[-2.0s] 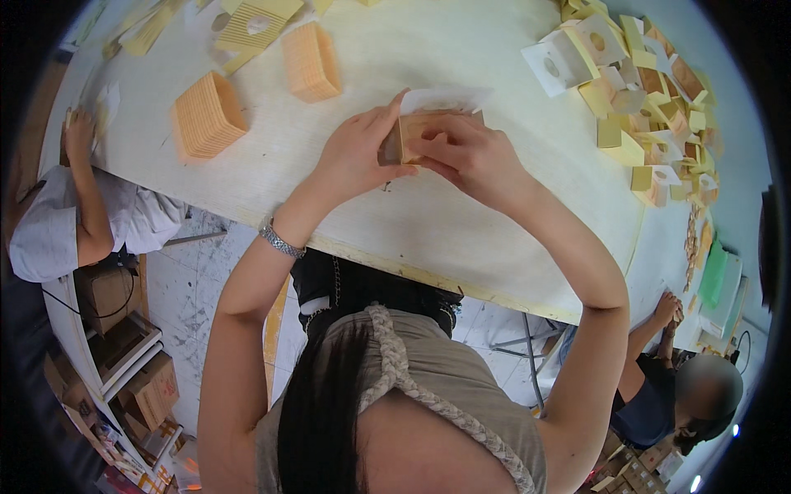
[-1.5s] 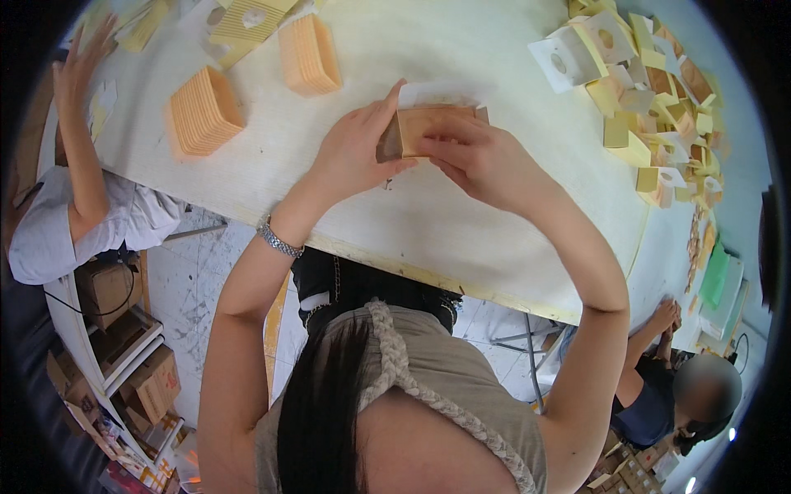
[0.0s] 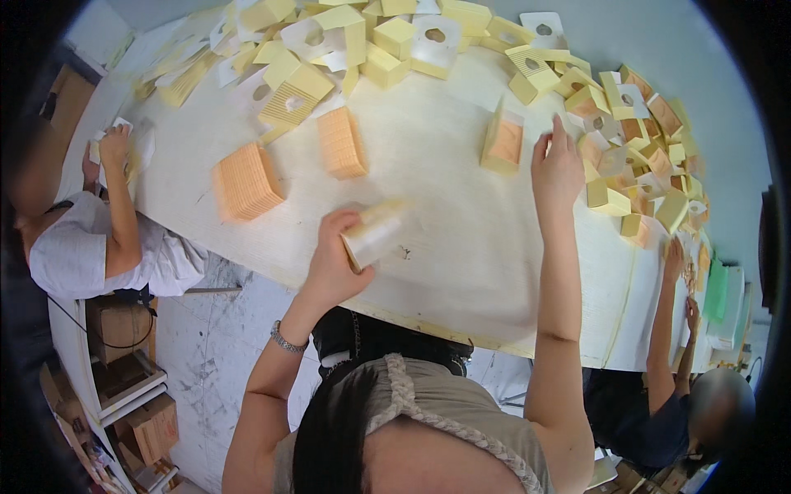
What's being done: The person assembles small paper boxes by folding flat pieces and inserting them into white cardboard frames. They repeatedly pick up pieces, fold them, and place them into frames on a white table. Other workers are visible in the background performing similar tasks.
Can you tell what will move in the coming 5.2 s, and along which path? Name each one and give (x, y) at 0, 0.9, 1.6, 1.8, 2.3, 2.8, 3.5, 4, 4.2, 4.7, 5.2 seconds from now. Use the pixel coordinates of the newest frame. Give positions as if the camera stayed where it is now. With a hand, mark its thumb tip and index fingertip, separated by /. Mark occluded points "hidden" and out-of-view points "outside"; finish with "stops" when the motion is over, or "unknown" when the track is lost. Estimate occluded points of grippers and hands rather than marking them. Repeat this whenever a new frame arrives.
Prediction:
yellow paper box with white interior: (376, 235) (419, 194) (433, 184) (436, 192) (439, 193) (444, 198) (542, 117) stops
yellow paper box with white interior: (531, 74) (531, 74) (531, 74) (531, 74) (531, 74) (531, 74) (531, 61) (376, 244) (372, 249) (386, 222) (410, 189)
orange plastic insert tray: hidden (524, 161) (434, 200) (434, 206) (436, 203) (442, 205) hidden hidden hidden hidden hidden
orange plastic insert tray: hidden hidden hidden hidden hidden hidden hidden hidden (347, 128) (452, 175) (490, 201)
short stack of orange plastic trays: (342, 143) (342, 143) (342, 143) (342, 143) (342, 143) (342, 143) (342, 143) (342, 143) (336, 131) (342, 159) (342, 159)
left hand: (371, 259)/(354, 216) (413, 226)/(385, 167) (428, 229)/(415, 157) (426, 232)/(414, 166) (422, 228)/(412, 168) (426, 233)/(417, 169) (426, 221)/(404, 156) (362, 266)/(348, 227) (358, 272)/(343, 234) (377, 258)/(354, 208) (400, 224)/(382, 172)
right hand: (520, 138)/(540, 116) (538, 161)/(554, 138) (444, 221)/(434, 197) (454, 231)/(444, 202) (472, 224)/(459, 207) (471, 224)/(470, 223) (523, 70)/(538, 73) (374, 123)/(383, 149) (330, 137)/(338, 135) (450, 173)/(450, 173) (491, 230)/(487, 197)

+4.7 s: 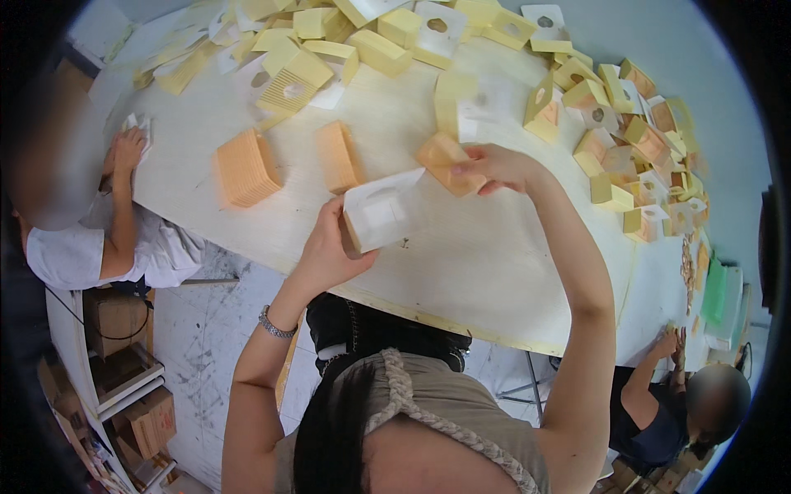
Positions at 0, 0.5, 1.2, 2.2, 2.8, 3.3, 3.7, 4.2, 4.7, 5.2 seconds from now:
yellow paper box with white interior: (383, 211) (408, 178) (434, 188) (436, 188) (598, 105) hidden hidden hidden hidden hidden
yellow paper box with white interior: (467, 105) (467, 105) (467, 105) (467, 105) (467, 105) (387, 217) (389, 214) (408, 170) (431, 182) (434, 184)
orange plastic insert tray: (450, 164) (489, 190) (433, 195) (434, 196) (598, 120) hidden hidden hidden hidden hidden
orange plastic insert tray: hidden hidden hidden hidden hidden hidden (345, 128) (472, 187) (428, 192) (431, 194)
left hand: (374, 248)/(350, 197) (397, 213)/(379, 161) (413, 224)/(400, 173) (412, 223)/(400, 173) (408, 217)/(399, 152) (393, 254)/(360, 180) (383, 249)/(377, 197) (398, 209)/(381, 161) (427, 220)/(398, 162) (425, 222)/(398, 167)
right hand: (448, 162)/(448, 162) (489, 219)/(486, 186) (475, 213)/(461, 199) (466, 221)/(469, 214) (553, 150)/(568, 130) (384, 200)/(377, 167) (351, 137)/(355, 132) (480, 199)/(483, 169) (447, 212)/(433, 194) (462, 216)/(450, 195)

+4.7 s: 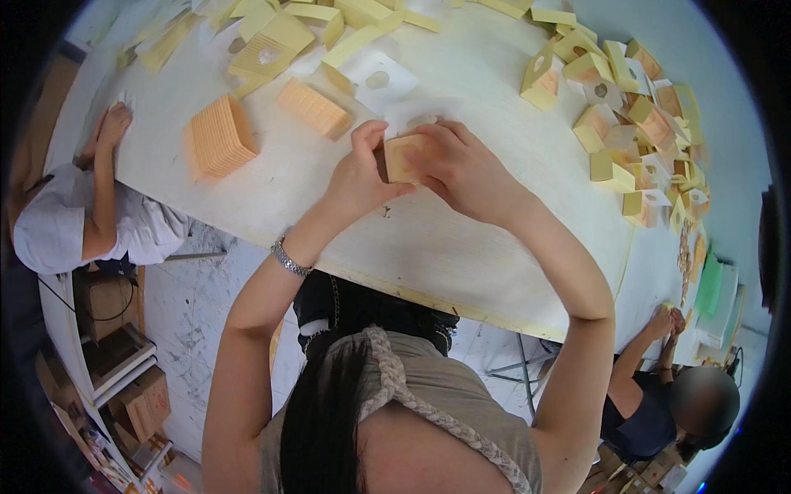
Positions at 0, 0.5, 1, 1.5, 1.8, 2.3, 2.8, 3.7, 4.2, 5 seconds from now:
yellow paper box with white interior: (415, 146) (421, 149) (423, 149) (424, 143) (426, 147) (425, 150) (479, 119) hidden hidden hidden
yellow paper box with white interior: (368, 68) (368, 68) (368, 68) (368, 68) (368, 68) (368, 68) (368, 68) (305, 190) (349, 168) (416, 166)
orange plastic insert tray: (413, 158) (417, 160) (422, 159) (422, 152) (425, 157) (425, 158) (467, 133) hidden hidden hidden
orange plastic insert tray: hidden hidden hidden hidden hidden hidden hidden hidden (397, 98) (415, 180)
left hand: (413, 189)/(382, 126) (411, 190)/(382, 131) (413, 188)/(385, 133) (420, 188)/(390, 136) (419, 187)/(392, 137) (416, 190)/(388, 138) (408, 182)/(396, 128) (314, 237)/(280, 179) (348, 213)/(316, 157) (412, 207)/(399, 149)
right hand: (433, 180)/(419, 161) (450, 185)/(437, 161) (461, 174)/(456, 155) (457, 138)/(454, 135) (451, 136)/(447, 128) (449, 148)/(447, 139) (493, 160)/(509, 142) (355, 120)/(353, 100) (404, 78)/(398, 88) (424, 201)/(413, 182)

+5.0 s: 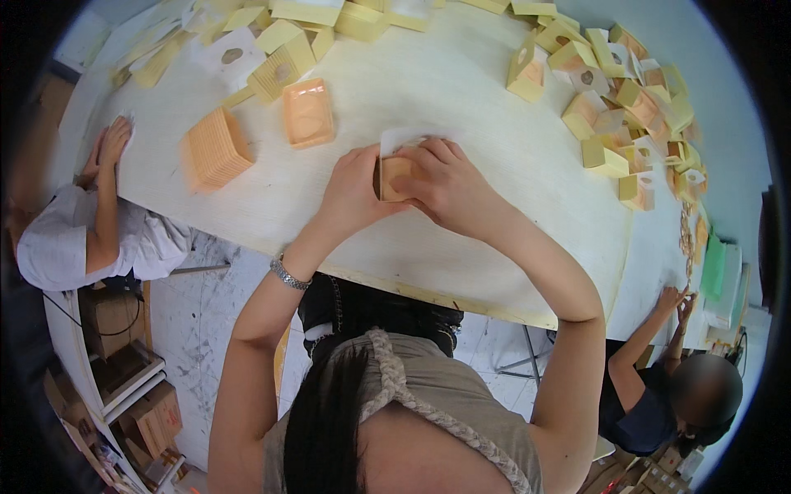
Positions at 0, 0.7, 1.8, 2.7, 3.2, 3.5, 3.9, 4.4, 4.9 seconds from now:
yellow paper box with white interior: (408, 164) (418, 163) (415, 164) (428, 159) (564, 112) stops
yellow paper box with white interior: outside outside outside outside outside (367, 77) (315, 212) (313, 210) (349, 177)
orange plastic insert tray: (408, 178) (417, 172) (416, 174) (430, 173) (555, 120) stops
orange plastic insert tray: (308, 112) (308, 112) (308, 112) (308, 112) (308, 112) (308, 112) (296, 95) (330, 69) (438, 122)
short stack of orange plastic trays: (308, 115) (308, 115) (308, 115) (308, 115) (308, 115) (308, 115) (294, 97) (324, 73) (362, 98)
left hand: (407, 206)/(391, 150) (401, 203)/(385, 149) (403, 203)/(382, 150) (397, 207)/(387, 140) (387, 196)/(379, 145) (384, 197)/(330, 129) (336, 253)/(295, 204) (331, 239)/(294, 199) (367, 220)/(331, 165)
right hand: (418, 199)/(406, 181) (464, 192)/(443, 175) (443, 158)/(444, 161) (439, 198)/(432, 169) (539, 9)/(535, 2) (422, 137)/(422, 130) (318, 110)/(331, 107) (315, 86)/(326, 91) (451, 116)/(453, 116)

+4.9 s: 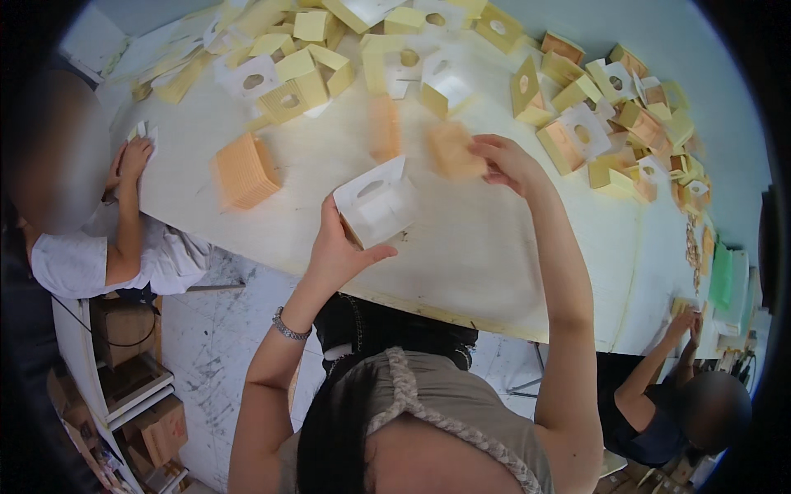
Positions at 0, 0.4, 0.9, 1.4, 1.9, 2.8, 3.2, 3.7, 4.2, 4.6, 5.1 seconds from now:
yellow paper box with white interior: (376, 204) (416, 180) (432, 187) (432, 187) (430, 185) (434, 193) hidden hidden hidden hidden hidden
yellow paper box with white interior: (446, 84) (446, 84) (446, 84) (446, 84) (446, 84) (446, 84) (446, 84) (396, 219) (390, 209) (397, 171) (419, 179)
orange plastic insert tray: (455, 151) (496, 194) (431, 200) (435, 199) (433, 195) (438, 203) hidden hidden hidden hidden hidden
orange plastic insert tray: hidden hidden hidden hidden hidden hidden hidden (384, 117) (418, 131) (463, 166) (418, 195)
short stack of orange plastic trays: (384, 128) (384, 128) (384, 128) (384, 128) (384, 128) (384, 128) (384, 128) (379, 124) (362, 139) stops
left hand: (389, 244)/(355, 191) (408, 218)/(388, 156) (420, 229)/(408, 156) (420, 229)/(409, 167) (421, 224)/(408, 162) (426, 228)/(410, 159) (420, 214)/(403, 151) (393, 242)/(369, 191) (390, 237)/(365, 193) (402, 210)/(371, 155) (422, 225)/(402, 169)
right hand: (467, 144)/(468, 143) (491, 222)/(491, 185) (457, 225)/(440, 206) (478, 222)/(462, 201) (481, 218)/(469, 203) (459, 226)/(450, 204) (509, 103)/(519, 93) (378, 115)/(403, 120) (412, 116)/(412, 122) (472, 192)/(470, 159) (449, 216)/(429, 193)

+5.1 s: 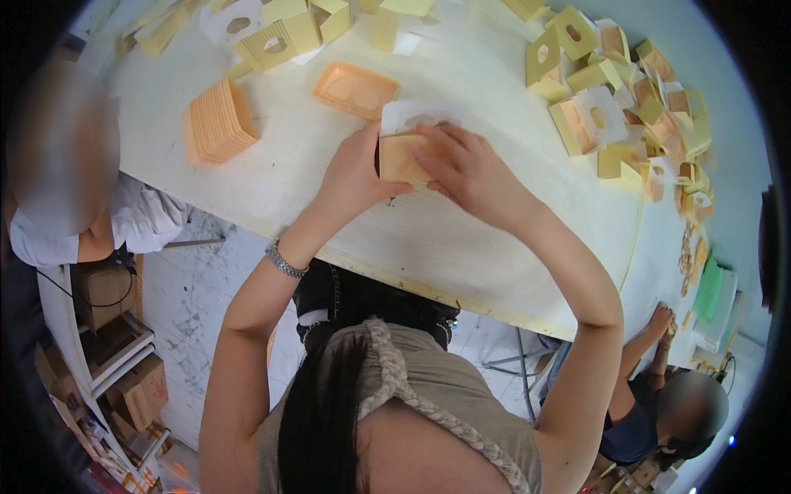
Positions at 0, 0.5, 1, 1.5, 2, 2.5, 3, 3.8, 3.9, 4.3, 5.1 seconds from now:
yellow paper box with white interior: (414, 141) (415, 146) (422, 149) (548, 32) hidden hidden hidden hidden hidden hidden hidden
yellow paper box with white interior: hidden hidden hidden hidden (426, 122) (308, 178) (344, 167) (387, 144) (394, 146) (403, 151) (407, 153)
orange plastic insert tray: (356, 90) (356, 90) (356, 90) (356, 90) (356, 90) (360, 87) (373, 88) (489, 169) (480, 170) (401, 165) (403, 161)
short stack of orange plastic trays: (356, 93) (356, 93) (356, 93) (356, 93) (356, 93) (356, 93) (357, 97) (340, 106) stops
left hand: (413, 191)/(396, 128) (408, 188)/(390, 121) (410, 187)/(396, 131) (405, 174)/(384, 118) (404, 185)/(368, 104) (307, 224)/(265, 165) (348, 199)/(315, 142) (385, 184)/(362, 123) (387, 186)/(365, 125) (400, 191)/(378, 130) (402, 192)/(377, 127)
right hand: (443, 184)/(424, 157) (453, 176)/(439, 154) (432, 183)/(427, 155) (541, 46)/(555, 23) (481, 135)/(467, 111) (364, 117)/(372, 111) (385, 91)/(384, 85) (482, 207)/(476, 172) (487, 212)/(476, 174) (439, 188)/(414, 158) (443, 182)/(439, 159)

